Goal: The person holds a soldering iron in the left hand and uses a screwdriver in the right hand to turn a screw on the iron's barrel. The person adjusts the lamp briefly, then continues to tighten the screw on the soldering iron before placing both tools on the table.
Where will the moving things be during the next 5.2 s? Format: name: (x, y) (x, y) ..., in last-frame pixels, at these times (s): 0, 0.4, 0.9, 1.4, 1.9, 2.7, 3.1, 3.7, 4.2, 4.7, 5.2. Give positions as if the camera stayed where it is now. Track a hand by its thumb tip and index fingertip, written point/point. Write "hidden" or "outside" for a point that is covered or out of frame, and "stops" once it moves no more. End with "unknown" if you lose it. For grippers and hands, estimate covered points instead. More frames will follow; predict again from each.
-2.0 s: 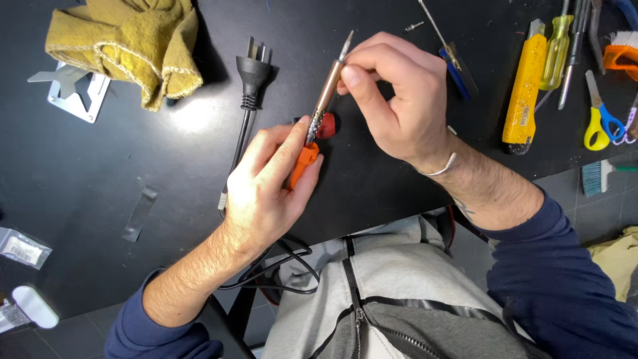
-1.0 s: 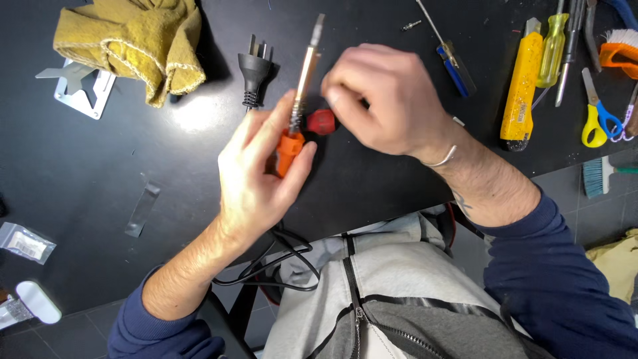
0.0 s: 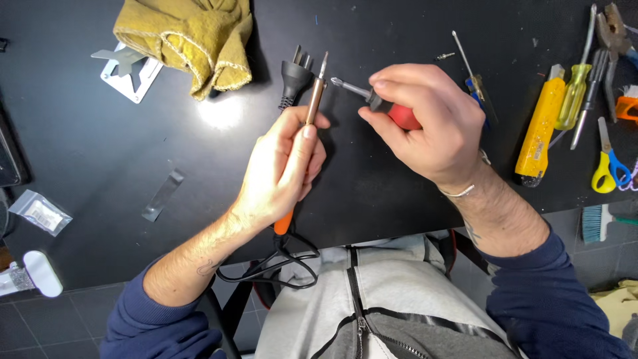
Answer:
left hand: (311, 127)/(325, 131) (309, 125)/(330, 120) (309, 125)/(336, 121) (309, 125)/(338, 122) (313, 125)/(335, 120) (316, 127)/(332, 117) (316, 130)/(331, 113) stops
right hand: (358, 103)/(380, 87) (357, 102)/(376, 96) (360, 103)/(372, 102) (360, 100)/(366, 108) (356, 109)/(375, 87) (363, 104)/(356, 97) (358, 115)/(356, 93) (366, 109)/(352, 98) (363, 111)/(346, 92) stops

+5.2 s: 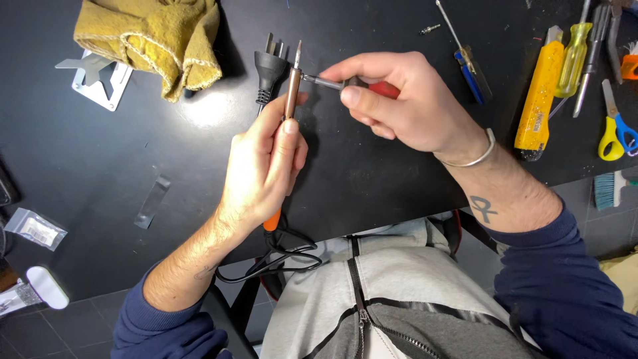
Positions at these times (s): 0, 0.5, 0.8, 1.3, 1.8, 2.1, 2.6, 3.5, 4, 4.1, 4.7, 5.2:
orange-handled soldering iron: (284, 144) (281, 142) (281, 136) (295, 129) (292, 131) (297, 129) (291, 118) (282, 170) (315, 176) (317, 178) (317, 178) (285, 155)
stubby red and black screwdriver: (364, 88) (416, 48) (425, 57) (387, 57) (381, 67) (413, 54) (429, 67) (404, 86) (405, 111) (404, 109) (396, 132) (379, 152)
tiny metal screw: (303, 76) (303, 68) (305, 68) (319, 46) (316, 45) hidden hidden hidden (321, 105) (324, 109) (325, 109) hidden
tiny metal screw: hidden (392, 89) (392, 89) (392, 89) (392, 89) (392, 89) (392, 89) (356, 99) (340, 120) (339, 120) (337, 115) (326, 149)
left hand: (292, 121)/(309, 100) (305, 130)/(294, 89) (297, 123)/(297, 87) (316, 137)/(306, 74) (314, 137)/(300, 77) (323, 141)/(303, 106) (289, 122)/(311, 102) (256, 120)/(285, 179) (318, 145)/(322, 182) (321, 150)/(324, 184) (323, 152)/(325, 184) (325, 154)/(320, 159)
right hand: (343, 94)/(322, 80) (398, 57)/(397, 37) (382, 63)/(391, 59) (370, 69)/(366, 37) (358, 73)/(353, 47) (395, 65)/(398, 39) (398, 85)/(405, 76) (353, 95)/(365, 91) (333, 110)/(370, 96) (335, 111)/(368, 95) (337, 107)/(355, 106) (324, 145)/(338, 130)

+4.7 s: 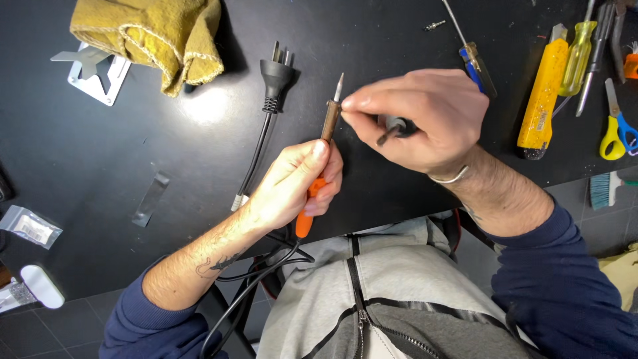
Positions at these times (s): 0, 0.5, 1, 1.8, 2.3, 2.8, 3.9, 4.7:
orange-handled soldering iron: (319, 174) (287, 150) (279, 144) (278, 143) (302, 157) (324, 158) stops
stubby red and black screwdriver: (401, 126) (383, 146) (417, 103) (399, 120) (406, 114) (405, 98) (388, 101) (390, 102)
tiny metal screw: (341, 108) (330, 143) (354, 106) (343, 118) (345, 113) (345, 100) (334, 99) (336, 97)
left hand: (325, 146)/(327, 179) (328, 148)/(321, 154) (316, 133)/(319, 136) (314, 133)/(308, 142) (336, 159)/(339, 116) (338, 157)/(341, 164) (342, 158)/(340, 165) (336, 155)/(335, 162)
right hand: (340, 100)/(359, 98) (327, 139)/(341, 123) (349, 98)/(386, 70) (336, 109)/(360, 102) (344, 109)/(377, 83) (344, 96)/(374, 62) (335, 98)/(355, 81) (340, 93)/(358, 72)

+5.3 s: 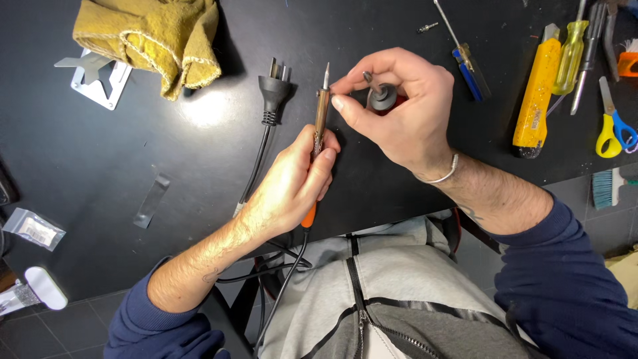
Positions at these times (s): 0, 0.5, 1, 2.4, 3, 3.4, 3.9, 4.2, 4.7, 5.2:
left hand: (329, 150)/(333, 157) (338, 159)/(333, 155) stops
right hand: (336, 89)/(350, 84) (336, 93)/(350, 78) (334, 92)/(350, 81) (335, 92)/(346, 88) (331, 92)/(335, 102) stops

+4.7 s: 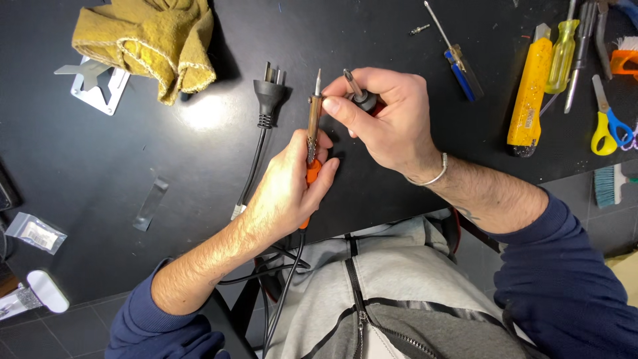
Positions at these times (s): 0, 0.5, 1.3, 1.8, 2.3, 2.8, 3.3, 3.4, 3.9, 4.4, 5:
left hand: (334, 162)/(325, 150) (335, 162)/(326, 150) (335, 164)/(326, 154) (334, 163)/(326, 153) (334, 163)/(328, 150) (334, 163)/(326, 153) (335, 163)/(327, 154) (335, 163)/(329, 152) (340, 168)/(331, 161) (339, 169)/(335, 167) (338, 167)/(337, 163)

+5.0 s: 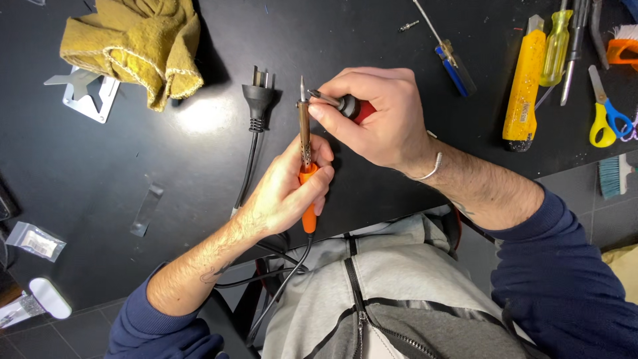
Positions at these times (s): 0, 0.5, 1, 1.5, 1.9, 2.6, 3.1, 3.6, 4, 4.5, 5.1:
right hand: (312, 103)/(322, 101) (313, 104)/(318, 100) (313, 102)/(319, 98) (312, 98)/(317, 106) (315, 103)/(321, 107) (317, 102)/(326, 120) (310, 102)/(320, 106) (315, 101)/(321, 102) stops

